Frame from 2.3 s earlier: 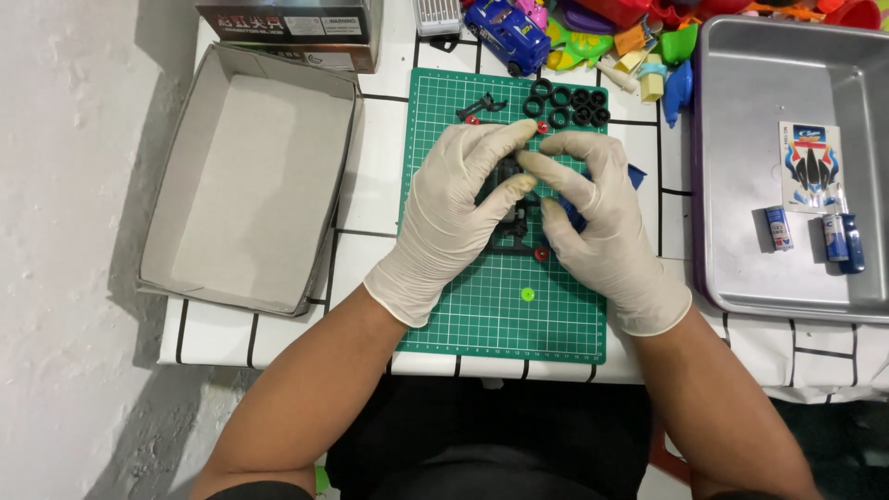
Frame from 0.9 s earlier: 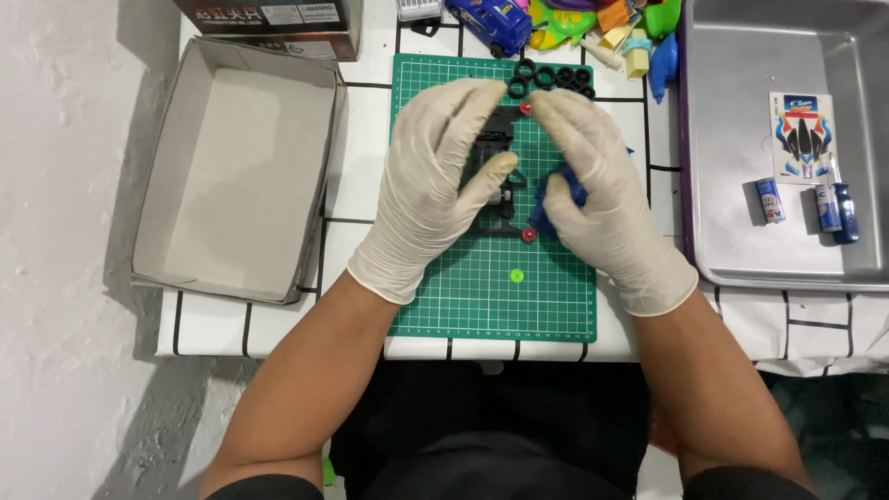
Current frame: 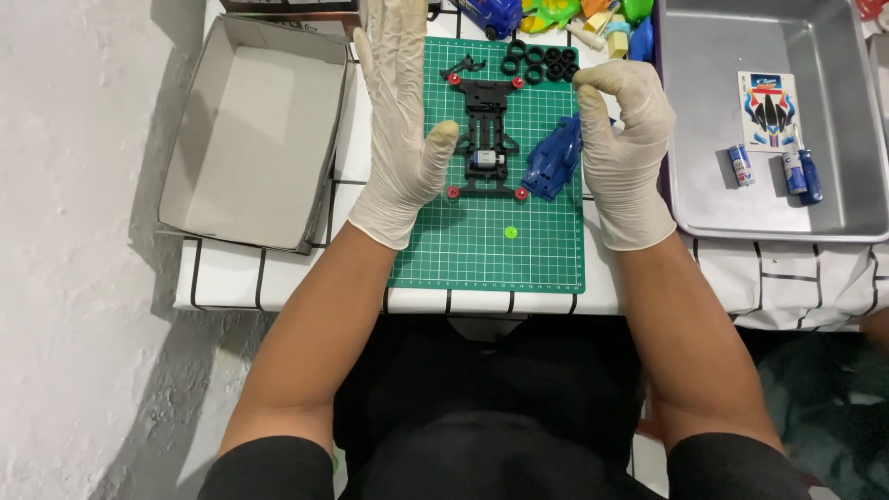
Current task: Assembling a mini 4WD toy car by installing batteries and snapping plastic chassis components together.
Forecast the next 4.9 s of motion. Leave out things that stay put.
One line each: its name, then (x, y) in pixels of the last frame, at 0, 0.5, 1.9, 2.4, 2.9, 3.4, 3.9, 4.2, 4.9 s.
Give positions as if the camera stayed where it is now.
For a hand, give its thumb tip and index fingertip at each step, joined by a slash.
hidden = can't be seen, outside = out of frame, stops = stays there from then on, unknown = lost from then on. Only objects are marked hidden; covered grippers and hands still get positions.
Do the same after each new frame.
thin metal axle: hidden hidden (414, 201) (414, 201) (414, 201) hidden hidden hidden (473, 15)
left hand: (450, 132)/(362, 29) (420, 142)/(438, 25) (452, 99)/(451, 110) (417, 147)/(409, 162) (403, 184)/(407, 192) (403, 184)/(401, 186) (390, 181)/(383, 202) (378, 178)/(382, 197) (457, 40)/(465, 17)
right hand: (589, 80)/(579, 83) (597, 83)/(603, 93) (605, 79)/(609, 114) (603, 80)/(605, 113) (601, 82)/(601, 112) (597, 82)/(599, 115) (597, 83)/(601, 117) (598, 82)/(600, 114) (558, 86)/(557, 60)

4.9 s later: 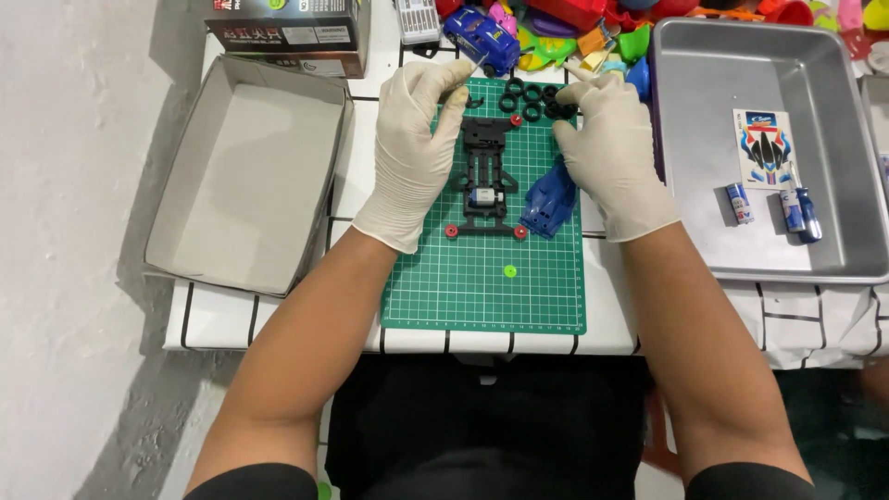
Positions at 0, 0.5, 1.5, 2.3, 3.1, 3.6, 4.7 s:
thin metal axle: (476, 65) (470, 89) (440, 151) hidden hidden hidden hidden
black rubber tire: (532, 112) (532, 112) (532, 112) (532, 112) (534, 113) (541, 96) (505, 96)
black plastic wheel rim: (568, 110) (568, 110) (564, 108) (591, 84) (591, 86) (577, 83) (516, 107)
left hand: (459, 88)/(468, 66) (457, 95)/(468, 81) (426, 159)/(427, 164) (537, 113)/(519, 98) (544, 121)/(514, 89) (543, 108)/(533, 88) (499, 101)/(512, 71)
right hand: (559, 124)/(558, 99) (552, 120)/(556, 107) (558, 115)/(556, 93) (592, 91)/(595, 65) (591, 95)/(594, 65) (577, 96)/(581, 67) (509, 109)/(524, 87)

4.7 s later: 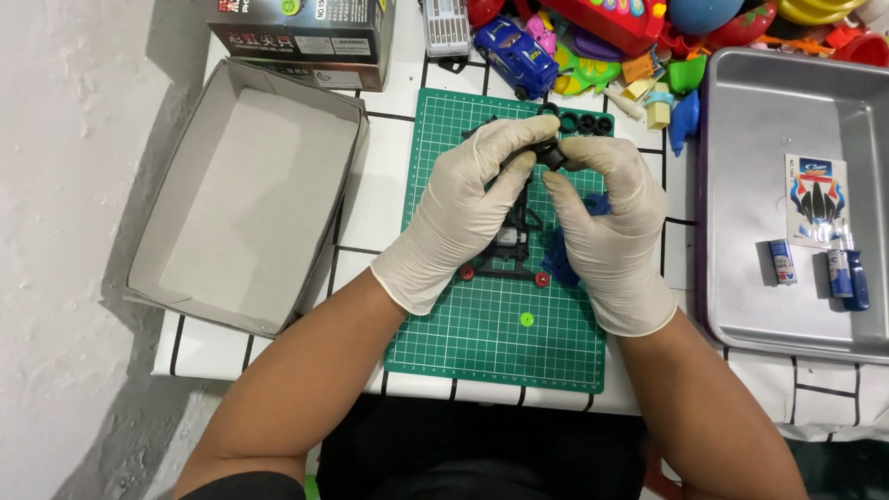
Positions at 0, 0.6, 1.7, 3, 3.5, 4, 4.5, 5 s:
black rubber tire: (543, 144) (543, 154) (552, 153) (556, 155) (555, 156) (553, 159) (552, 161) (545, 152)
left hand: (536, 152)/(556, 122) (556, 168)/(559, 130) (561, 175)/(559, 132) (559, 171)/(555, 130) (557, 171)/(557, 137) (554, 172)/(554, 140) (553, 167)/(556, 143) (546, 156)/(547, 126)
right hand: (547, 161)/(567, 140) (538, 164)/(560, 144) (565, 164)/(576, 150) (553, 168)/(573, 129) (554, 172)/(569, 144) (553, 172)/(570, 149) (549, 172)/(565, 155) (545, 166)/(562, 133)

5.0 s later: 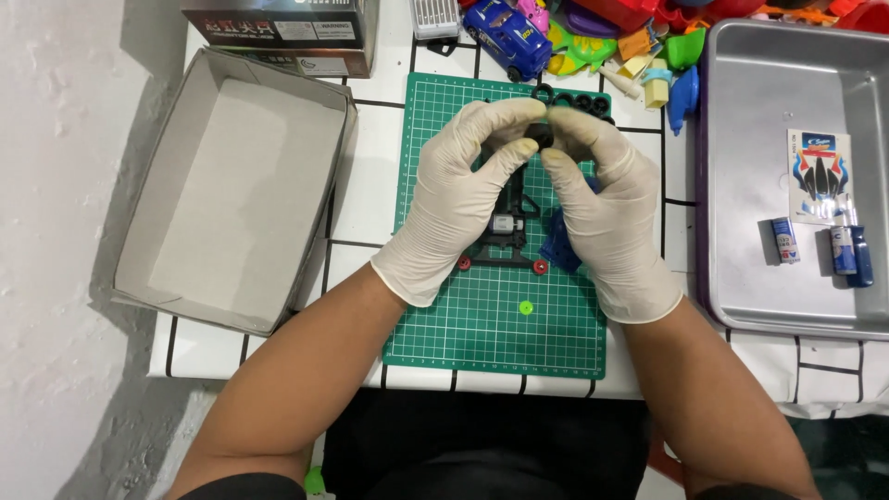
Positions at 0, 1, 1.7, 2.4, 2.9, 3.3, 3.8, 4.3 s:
black rubber tire: (539, 135) (555, 152) stops
black rubber tire: hidden (536, 121) (533, 109) (530, 97) (529, 121) (538, 127) (541, 128) (552, 134)
black plastic wheel rim: (539, 136) (555, 152) stops
black plastic wheel rim: hidden hidden (603, 122) (588, 116) (548, 140) (552, 141) stops
left hand: (540, 139)/(540, 107) (520, 133)/(528, 116) (550, 115)/(521, 112) (543, 116)/(555, 79) (520, 115)/(531, 96) (530, 120)/(534, 110) (538, 122)/(539, 111) (554, 142)/(554, 114)
right hand: (539, 150)/(556, 114) (555, 160)/(558, 136) (597, 130)/(610, 119) (589, 135)/(606, 109) (536, 150)/(562, 121) (538, 143)/(560, 116) (543, 143)/(564, 113) (545, 151)/(570, 108)

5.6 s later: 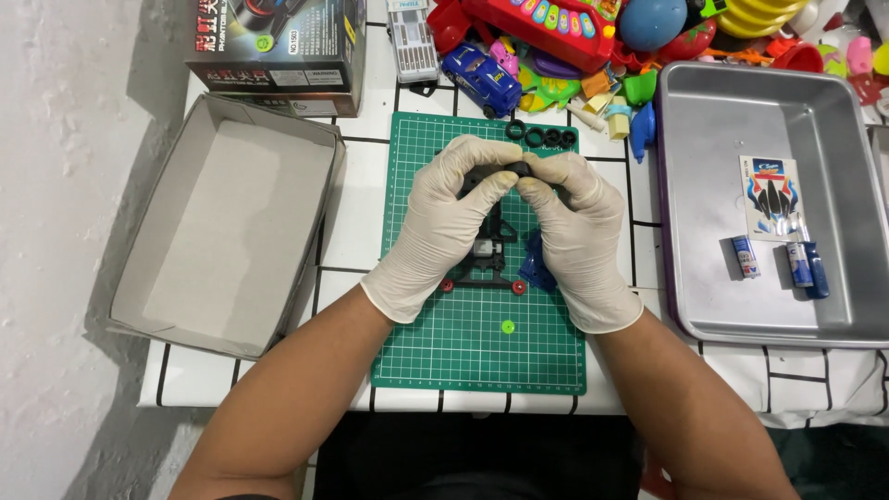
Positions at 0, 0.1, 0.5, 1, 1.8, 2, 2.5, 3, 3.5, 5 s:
black rubber tire: (517, 169) (515, 167) (519, 169) (572, 166) (550, 184) stops
black rubber tire: (535, 137) (535, 137) (535, 137) (535, 137) (535, 137) (535, 137) (535, 137) (526, 144) (515, 151) (520, 157)
black plastic wheel rim: (520, 171) (518, 168) (520, 170) (572, 166) (550, 184) stops
black plastic wheel rim: (569, 137) (569, 137) (569, 137) (569, 137) (569, 137) (569, 137) (569, 137) (574, 146) (558, 145) (527, 168)
left hand: (518, 169)/(519, 149) (516, 169)/(514, 149) (515, 165)/(512, 151) (487, 147)/(499, 131) (491, 152)/(507, 148) (498, 157)/(512, 147) (540, 149)/(537, 134) (532, 133)/(524, 118) (511, 164)/(525, 129) (522, 171)/(525, 131)
right hand: (520, 184)/(529, 167) (516, 181)/(526, 161) (515, 183)/(526, 148) (566, 179)/(565, 158) (571, 186)/(557, 175) (600, 160)/(582, 137) (573, 144)/(569, 124) (571, 154)/(573, 133) (550, 154)/(564, 125) (511, 174)/(541, 132)

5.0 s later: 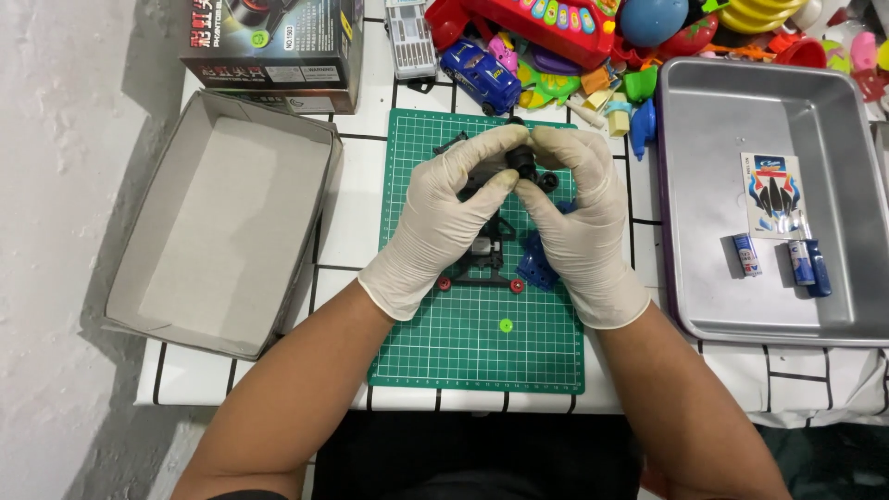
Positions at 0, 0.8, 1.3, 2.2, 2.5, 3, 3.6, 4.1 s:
black rubber tire: (518, 157) (520, 162) (523, 168) (524, 167) (515, 162) (575, 150) (563, 167) hidden
black plastic wheel rim: (525, 168) (528, 165) (530, 168) (527, 167) (515, 162) (575, 150) (563, 167) hidden
left hand: (520, 171)/(523, 130) (518, 172)/(518, 134) (523, 174)/(524, 143) (521, 171)/(524, 146) (518, 166)/(512, 133) (501, 152)/(498, 129) (496, 153)/(503, 141) (502, 126)/(509, 136)
right hand: (509, 174)/(539, 131) (517, 177)/(536, 142) (519, 177)/(537, 150) (521, 176)/(538, 160) (510, 179)/(545, 126) (574, 164)/(579, 134) (586, 156)/(563, 126) (556, 145)/(548, 131)

